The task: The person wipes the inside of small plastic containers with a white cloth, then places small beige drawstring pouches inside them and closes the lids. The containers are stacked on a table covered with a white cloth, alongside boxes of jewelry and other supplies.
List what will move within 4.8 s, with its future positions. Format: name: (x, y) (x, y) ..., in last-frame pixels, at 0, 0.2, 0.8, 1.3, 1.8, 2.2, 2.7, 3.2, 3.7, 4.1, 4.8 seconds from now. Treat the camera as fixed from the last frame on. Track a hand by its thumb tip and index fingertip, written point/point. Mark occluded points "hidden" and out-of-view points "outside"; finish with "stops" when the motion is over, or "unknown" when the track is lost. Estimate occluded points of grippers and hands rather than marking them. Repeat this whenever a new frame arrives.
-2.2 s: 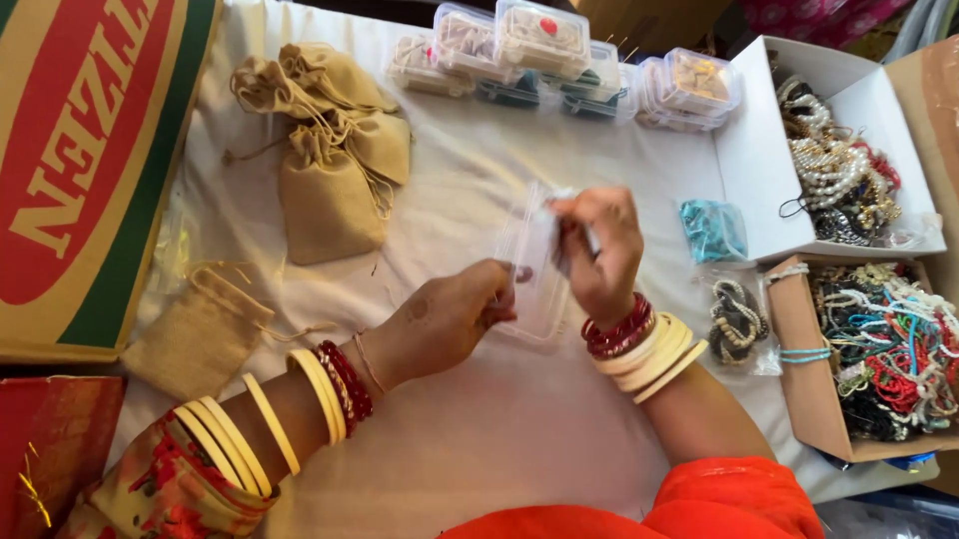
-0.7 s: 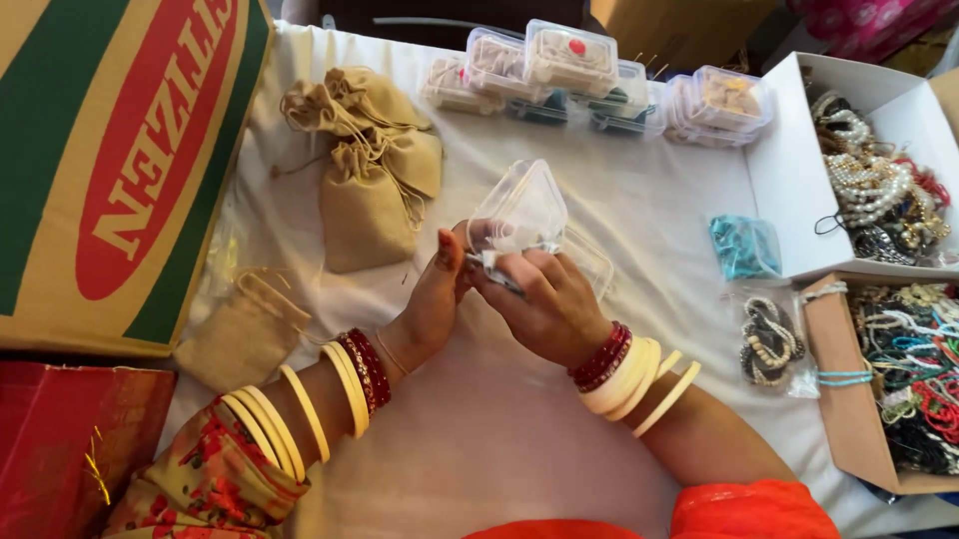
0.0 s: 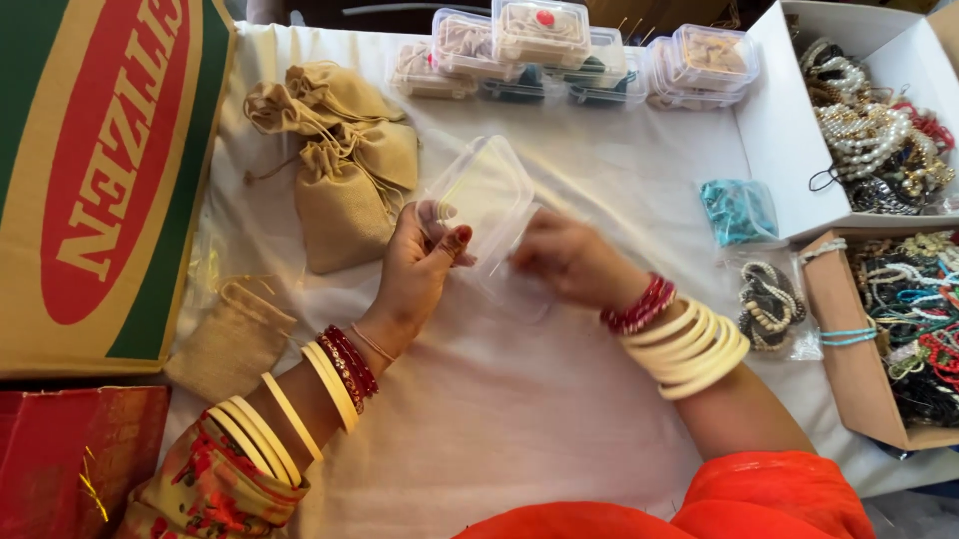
white wiping cloth: (509, 299) (514, 312) (531, 309) (480, 291) (497, 263) (564, 248) (563, 264) (501, 290) (485, 278) (554, 225) (515, 234)
left hand: (463, 230)/(451, 216) (467, 230)/(455, 217) (449, 225)/(430, 196) (449, 227)/(418, 191) (451, 226)/(421, 188) (452, 230)/(437, 186) (497, 290)/(456, 197) (492, 303)/(476, 216) (496, 307)/(479, 218) (499, 315)/(482, 219) (500, 317)/(479, 217)
right hand: (519, 267)/(514, 258) (517, 303)/(508, 297) (538, 313)/(531, 308) (492, 303)/(483, 290) (502, 267)/(499, 255) (553, 236)/(557, 226) (567, 269)/(550, 249) (515, 305)/(497, 284) (504, 295)/(492, 277) (542, 216)/(543, 200) (511, 246)/(504, 226)

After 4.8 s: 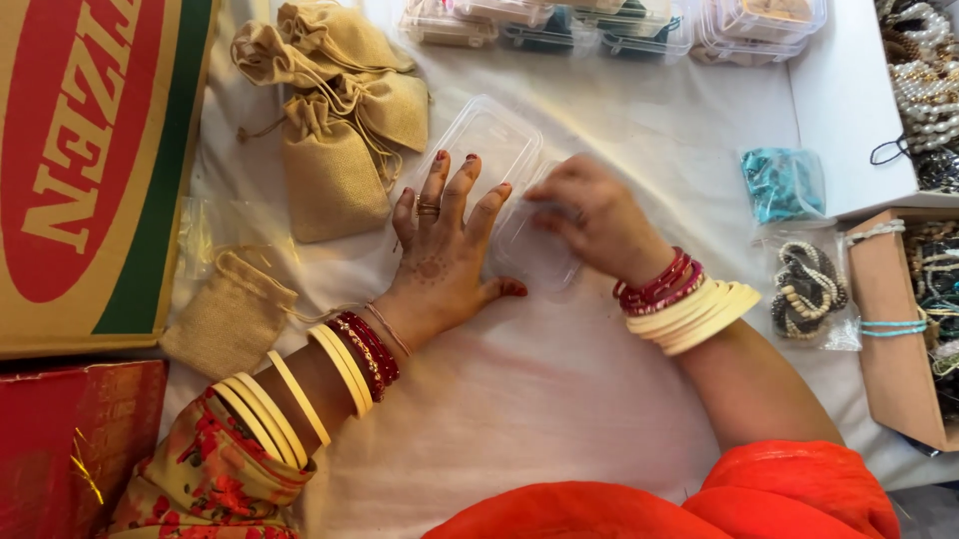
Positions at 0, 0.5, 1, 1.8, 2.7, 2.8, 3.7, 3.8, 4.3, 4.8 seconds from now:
clear plastic hinged container: (509, 189) (522, 194) (525, 196) (515, 184) (558, 197) (557, 194) (635, 179) (632, 193) (631, 182) (533, 139)
white wiping cloth: (542, 207) (598, 179) (620, 198) (558, 201) (752, 179) (742, 173) (905, 175) (920, 130) (719, 291) (566, 250)
left hand: (521, 295)/(503, 187) (523, 292)/(508, 185) (521, 293)/(508, 188) (522, 290)/(507, 185) (550, 267)/(564, 234) (562, 265)/(585, 218) (502, 122)/(556, 100) (533, 153)/(589, 124) (508, 139)/(572, 127) (388, 68)/(460, 33)
right hand: (537, 220)/(530, 198) (583, 183)/(582, 161) (599, 186)/(593, 169) (534, 206)/(524, 192) (681, 126)/(674, 103) (679, 120)/(669, 95) (720, 128)/(728, 107) (693, 141)/(692, 118) (571, 239)/(562, 227) (569, 210)/(555, 200)

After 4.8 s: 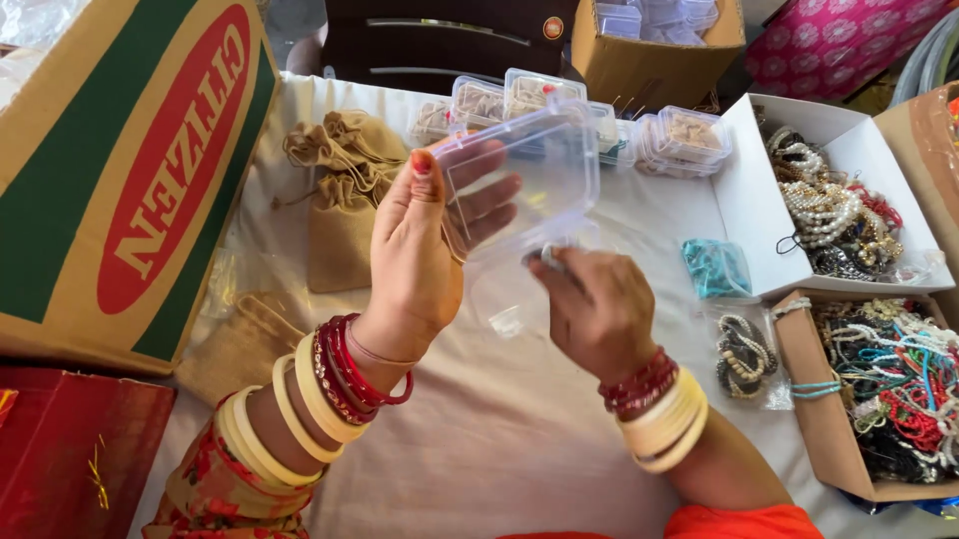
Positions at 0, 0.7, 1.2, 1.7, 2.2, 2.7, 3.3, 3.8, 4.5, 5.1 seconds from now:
clear plastic hinged container: (524, 210) (525, 200) (517, 220) (525, 286) stops
white wiping cloth: (551, 258) (575, 260) (694, 299) stops
beige drawstring pouch: (345, 240) (345, 240) (345, 240) (345, 240) (345, 240) (330, 241) (551, 254) (533, 349) (543, 340) (546, 343)
left hand: (423, 160)/(471, 142) (425, 170)/(467, 159) (408, 160)/(442, 161) (487, 208)/(496, 204) (326, 141)/(286, 153) (363, 241)/(326, 193) (547, 266)/(547, 231) (519, 349)/(526, 336) (540, 323)/(537, 289) (534, 327)/(562, 280)
right hand: (546, 271)/(536, 262) (569, 248)/(566, 242) (615, 291)/(627, 251) (574, 267)/(556, 227) (587, 224)/(573, 219) (581, 229)/(567, 223) (610, 308)/(590, 229) (574, 343)/(556, 331) (575, 322)/(555, 308) (570, 344)/(559, 309)

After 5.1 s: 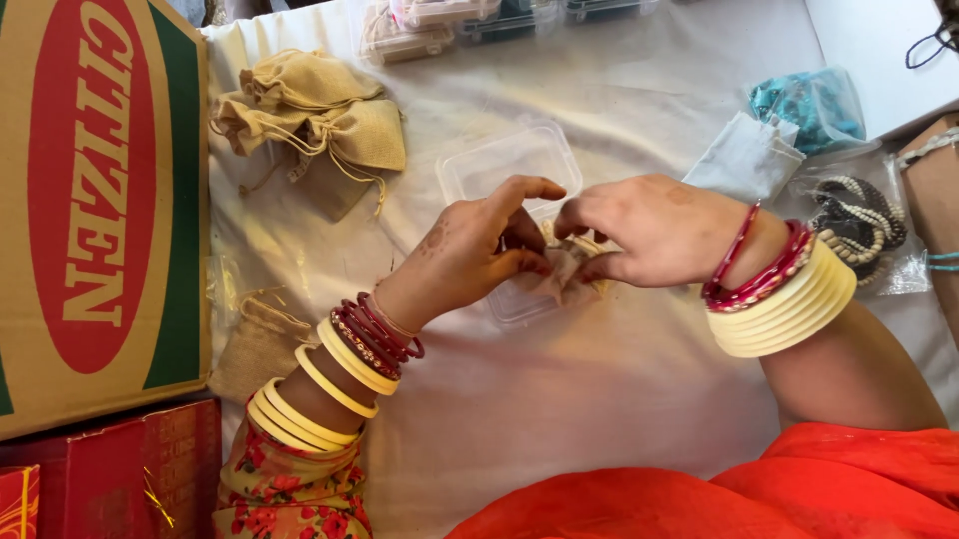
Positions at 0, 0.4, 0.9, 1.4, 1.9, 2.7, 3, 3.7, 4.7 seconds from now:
beige drawstring pouch: (562, 266) (545, 273) (508, 289) (515, 289) (509, 285) (510, 293) (502, 293) (502, 297) (530, 321)
beige drawstring pouch: (259, 121) (259, 121) (259, 121) (259, 121) (259, 121) (267, 117) (275, 106) (419, 175) (526, 247)
left hand: (534, 257)/(554, 194) (533, 230)/(529, 173) (541, 236)/(530, 147) (503, 260)/(477, 233) (493, 283)/(478, 254) (283, 163)/(232, 111) (243, 118)/(239, 86) (358, 156)/(336, 106) (562, 279)/(531, 188)
right hand: (582, 269)/(564, 228) (545, 285)/(527, 214) (518, 269)/(512, 199) (521, 273)/(530, 255) (521, 270)/(523, 255) (521, 274)/(538, 257) (518, 277)/(537, 259) (521, 274)/(529, 254) (572, 253)/(566, 213)

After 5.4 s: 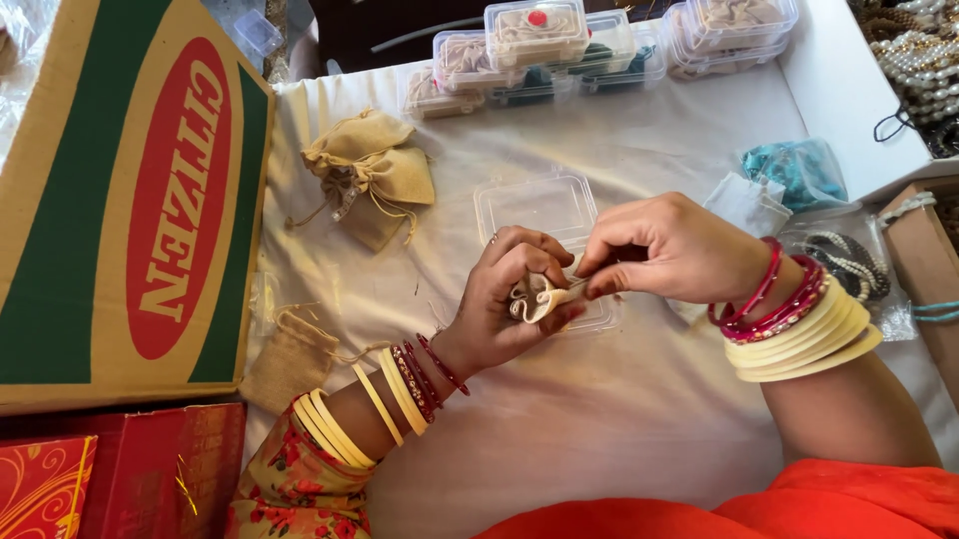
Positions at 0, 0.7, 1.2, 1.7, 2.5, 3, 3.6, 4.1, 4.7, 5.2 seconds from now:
beige drawstring pouch: (547, 307) (547, 307) (547, 307) (547, 307) (547, 307) (547, 307) (553, 300) (543, 291) (522, 265) (519, 273)
beige drawstring pouch: (545, 295) (553, 272) (569, 246) (588, 230) (598, 224) (601, 219) (592, 224) (597, 281) (586, 264) (585, 257)
left hand: (579, 310)/(559, 278) (558, 291)/(549, 261) (563, 290)/(527, 234) (542, 247)/(544, 239) (466, 212)/(473, 236) (571, 277)/(547, 197) (538, 299)/(557, 236) (536, 292)/(564, 242) (581, 346)/(578, 294) (567, 300)/(561, 280)
right hand: (594, 299)/(585, 277) (626, 254)/(635, 243) (597, 241)/(571, 209) (636, 200)/(620, 192) (657, 179)/(646, 174) (679, 164)/(667, 162) (622, 249)/(587, 187) (628, 250)/(616, 252) (633, 309)/(631, 285) (586, 300)/(606, 204)

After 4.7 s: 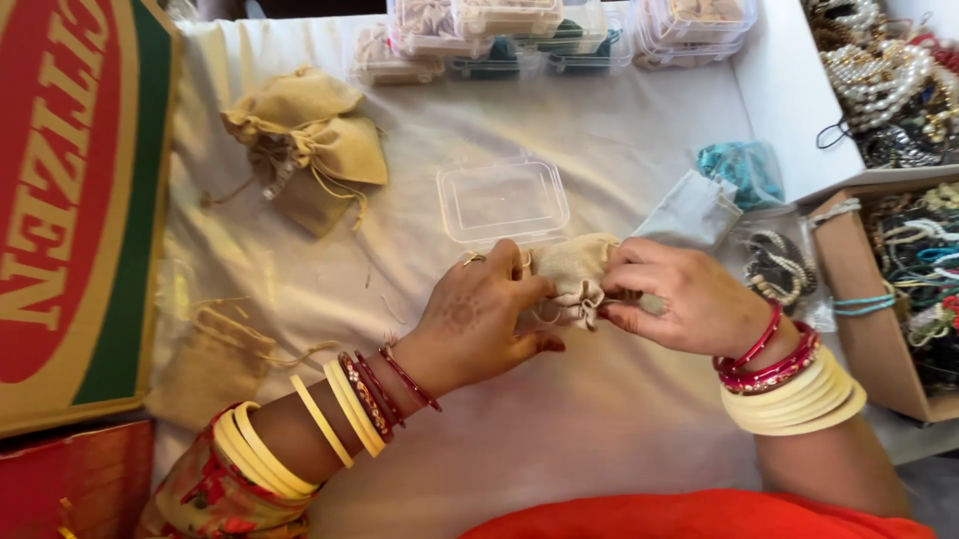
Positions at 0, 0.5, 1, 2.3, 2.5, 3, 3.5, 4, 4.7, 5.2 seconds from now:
clear plastic hinged container: (509, 234) (509, 234) (509, 234) (509, 234) (509, 234) (509, 234) (509, 234) (509, 234) (500, 243) (526, 275)
beige drawstring pouch: (527, 277) (523, 282) (514, 301) (493, 304) stops
beige drawstring pouch: (577, 274) (575, 264) (563, 286) (539, 303) (532, 304) (528, 277) (545, 274) (548, 290) (552, 291) (568, 294)
left hand: (557, 356)/(554, 301) (538, 306)/(532, 285) (548, 318)/(536, 243) (514, 301)/(524, 248) (524, 331)/(527, 267) (521, 320)/(509, 272) (506, 321)/(526, 256) (504, 283)/(533, 219) (404, 164)/(417, 165) (477, 241)/(474, 227)
right hand: (608, 317)/(605, 293) (561, 307)/(580, 208) (596, 281)/(576, 212) (563, 301)/(558, 260) (554, 336)/(543, 300) (546, 323)/(539, 308) (554, 318)/(525, 303) (567, 280)/(554, 244) (577, 296)/(571, 259) (622, 232)/(622, 197)

